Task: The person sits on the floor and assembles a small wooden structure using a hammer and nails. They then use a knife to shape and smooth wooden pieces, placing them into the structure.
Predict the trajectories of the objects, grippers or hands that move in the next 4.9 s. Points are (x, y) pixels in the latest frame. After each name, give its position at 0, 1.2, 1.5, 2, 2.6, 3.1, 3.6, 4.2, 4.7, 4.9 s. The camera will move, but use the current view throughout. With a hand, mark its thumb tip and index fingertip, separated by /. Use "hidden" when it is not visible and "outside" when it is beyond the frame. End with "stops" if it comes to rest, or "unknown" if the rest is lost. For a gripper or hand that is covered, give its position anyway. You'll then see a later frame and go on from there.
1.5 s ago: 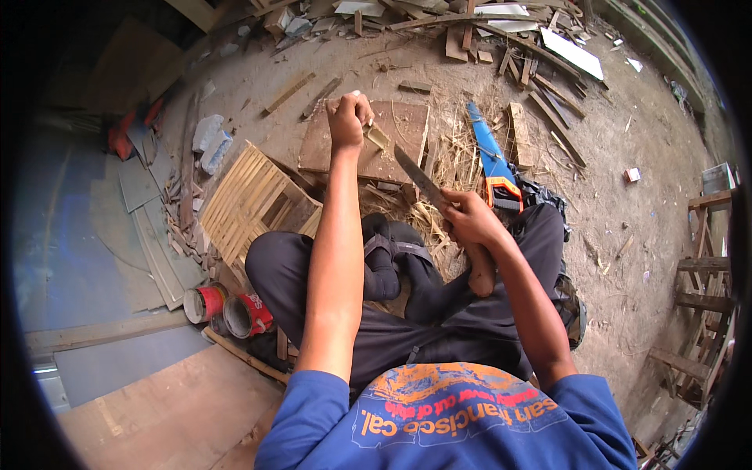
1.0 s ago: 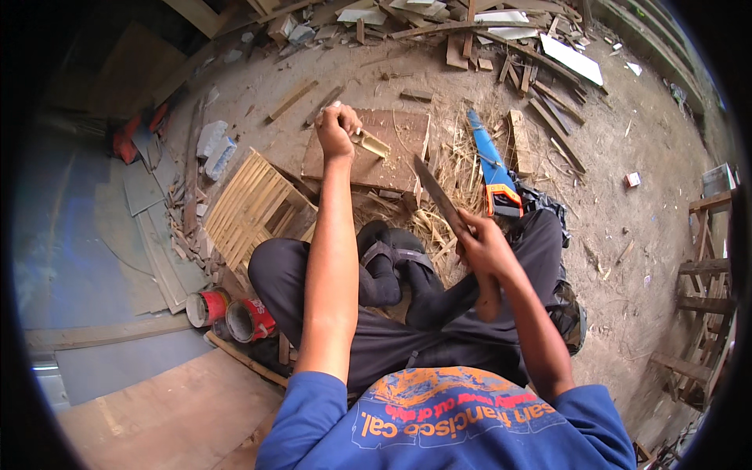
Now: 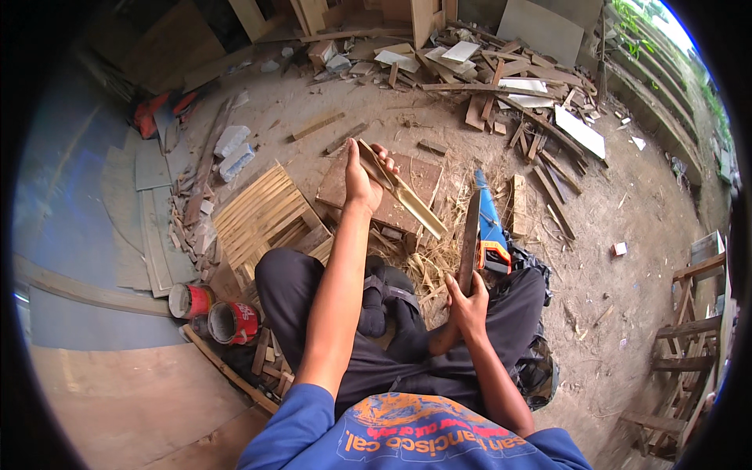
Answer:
machete with wooden handle: (469, 253) (496, 210) (521, 218) (494, 207) (472, 217) (452, 212) (410, 147) (401, 150) (396, 159) (397, 157)
wide bamboo piece: (402, 192) (454, 248) (459, 243) (466, 259) (390, 173) (404, 179) (403, 188) (402, 186) (400, 196) (401, 196)
left hand: (347, 139)/(377, 149) (423, 220)/(420, 240) (396, 216)/(400, 226) (461, 257)/(460, 229) (407, 171)/(408, 167) (398, 166)/(397, 161) (406, 182)/(405, 173) (406, 186)/(406, 179) (407, 196)/(406, 188) (407, 196)/(406, 188)
right hand: (449, 277)/(454, 275) (465, 259)/(479, 240) (491, 250)/(500, 240) (484, 252)/(494, 229) (462, 251)/(466, 242) (441, 249)/(449, 233) (419, 205)/(429, 166) (411, 209)/(421, 169) (411, 221)/(421, 182) (411, 219)/(421, 181)

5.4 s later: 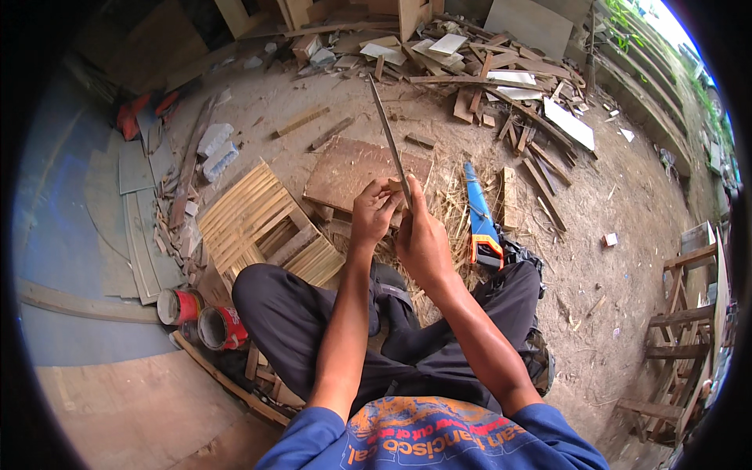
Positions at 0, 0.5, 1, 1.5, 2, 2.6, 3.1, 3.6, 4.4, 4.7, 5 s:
machete with wooden handle: (394, 153) (396, 151) (404, 160) (396, 123) (401, 125) (407, 125) (407, 135) (399, 139) (395, 139) (424, 109) (393, 135)
wide bamboo piece: (395, 192) (397, 192) (404, 201) (395, 169) (400, 167) (405, 167) (403, 172) (399, 184) (396, 182) (402, 144) (396, 177)
left hand: (401, 192)/(400, 184) (403, 191)/(401, 184) (404, 202)/(403, 191) (400, 172)/(399, 161) (400, 170)/(397, 160) (410, 176)/(405, 165) (407, 182)/(402, 169) (409, 190)/(386, 157) (394, 183)/(389, 161) (383, 176)/(376, 160) (373, 171)/(370, 162)
right hand: (406, 228)/(418, 178) (409, 215)/(418, 176) (414, 239)/(428, 188) (413, 206)/(427, 154) (416, 211)/(427, 155) (421, 207)/(434, 156) (422, 202)/(427, 158) (418, 202)/(420, 165) (404, 190)/(415, 160) (419, 176)/(436, 133) (412, 205)/(415, 173)

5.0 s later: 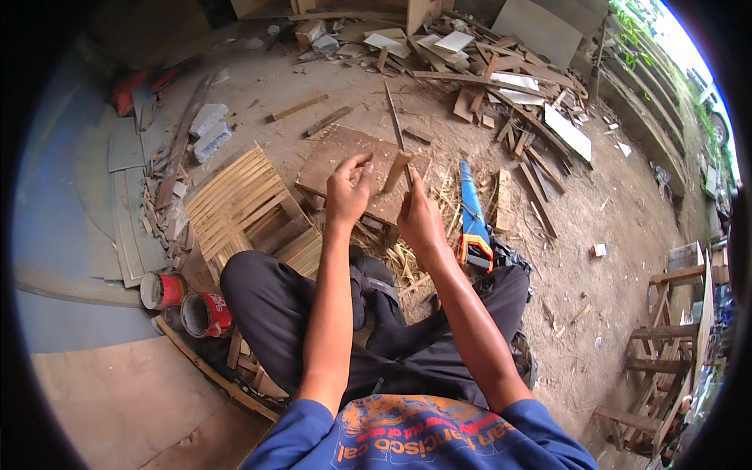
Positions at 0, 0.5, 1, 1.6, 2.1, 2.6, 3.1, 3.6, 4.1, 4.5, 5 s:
machete with wooden handle: (397, 129) (397, 137) (395, 135) (437, 130) (404, 135) (400, 161) (403, 174) (425, 138) (405, 137) (399, 219) (401, 217)
wide bamboo piece: (396, 172) (398, 172) (396, 176) (422, 154) (404, 155) (400, 175) (404, 190) (448, 174) (415, 157) (387, 163) (389, 163)
narrow split bamboo strip: hidden hidden hidden hidden hidden hidden hidden (449, 182) (428, 171) (416, 165) (406, 153)
left hand: (373, 164)/(371, 154) (365, 165)/(362, 157) (414, 157)/(409, 143) (368, 151)/(368, 146) (366, 151)/(370, 147) (362, 151)/(367, 149) (356, 157)/(362, 153) (354, 159)/(361, 156) (354, 160)/(361, 157) (361, 160)/(363, 150) (395, 189)/(374, 177)
right hand: (410, 202)/(416, 170) (407, 188)/(411, 185) (405, 196)/(410, 189) (412, 200)/(417, 205) (406, 199)/(411, 204) (407, 216)/(412, 215) (407, 229)/(412, 232) (411, 200)/(414, 205) (401, 203)/(409, 206) (402, 243)/(409, 246) (403, 249)/(412, 255)

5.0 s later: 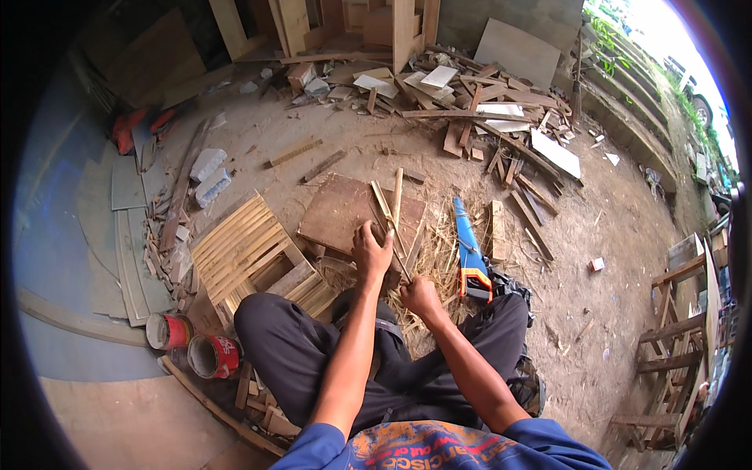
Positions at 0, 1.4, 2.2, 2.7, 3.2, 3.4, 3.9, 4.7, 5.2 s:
machete with wooden handle: (397, 256) (409, 275) (389, 253) (386, 244) (417, 260) (413, 261) (371, 231) (328, 251) (350, 251)
wide bamboo piece: (382, 206) (381, 212) (334, 206) (322, 210) (368, 218) (360, 212) (361, 235) (363, 249) (362, 249)
narrow split bamboo strip: (397, 197) (414, 211) stops
left hand: (390, 231)/(368, 220) (340, 168)/(340, 174) (301, 166)/(303, 164) (296, 165)/(288, 155) (337, 190)/(338, 178) (336, 192)/(338, 179) (332, 233)/(329, 231) (329, 268)/(327, 267) (335, 265)/(334, 263)
right hand: (402, 287)/(412, 292) (416, 319)/(417, 317) (398, 295)/(407, 299) (394, 283)/(405, 290) (415, 309)/(417, 307) (413, 306)/(419, 310) (381, 289)/(385, 283) (363, 292)/(376, 285) (377, 288)/(389, 283)

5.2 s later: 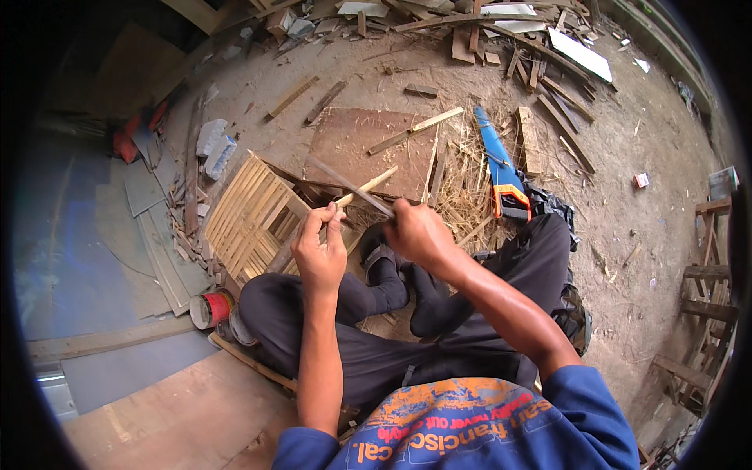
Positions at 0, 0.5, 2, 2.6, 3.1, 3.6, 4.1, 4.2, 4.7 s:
machete with wooden handle: (356, 192) (393, 200) (517, 149) (462, 146) (413, 189) (406, 218) (416, 205) (416, 196) (347, 179)
wide bamboo piece: (363, 189) (363, 187) (413, 215) (352, 187) (360, 184) (360, 187) (354, 188) (359, 188) (366, 193)
left hand: (335, 213)/(333, 212) (333, 210)/(333, 207) (358, 215)/(350, 200) (330, 180)/(332, 174) (340, 177)/(324, 173) (342, 182)/(334, 181) (334, 187)/(330, 176) (336, 188)/(331, 178) (340, 199)/(332, 191)
right hand: (392, 227)/(406, 219) (415, 226)/(427, 224) (469, 180)/(468, 195) (439, 217)/(436, 208) (420, 244)/(422, 235) (419, 254)/(420, 243) (431, 254)/(432, 243) (430, 251)/(432, 241) (386, 247)/(386, 230)

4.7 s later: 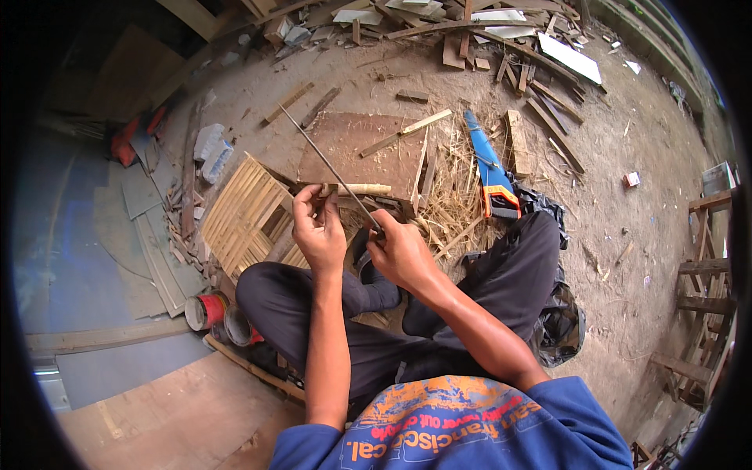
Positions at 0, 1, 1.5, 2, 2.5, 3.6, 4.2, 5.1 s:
machete with wooden handle: (337, 176) (365, 183) (388, 196) (409, 206) (455, 144) (389, 113) (372, 198) (390, 213)
wide bamboo piece: (356, 189) (357, 196) (356, 193) (349, 185) (360, 187) (391, 207) (350, 186) (351, 190)
left hand: (331, 195)/(323, 187) (332, 210)/(323, 199) (333, 198)/(324, 189) (317, 186)/(310, 180) (291, 200)/(290, 202) (392, 218)/(383, 190) (335, 187)/(332, 183) (336, 195)/(331, 190)
right hand: (375, 242)/(375, 224) (400, 235)/(403, 227) (415, 242)/(417, 234) (425, 247)/(427, 244) (432, 179)/(430, 191) (390, 207)/(393, 197) (396, 252)/(395, 230) (413, 248)/(408, 225)

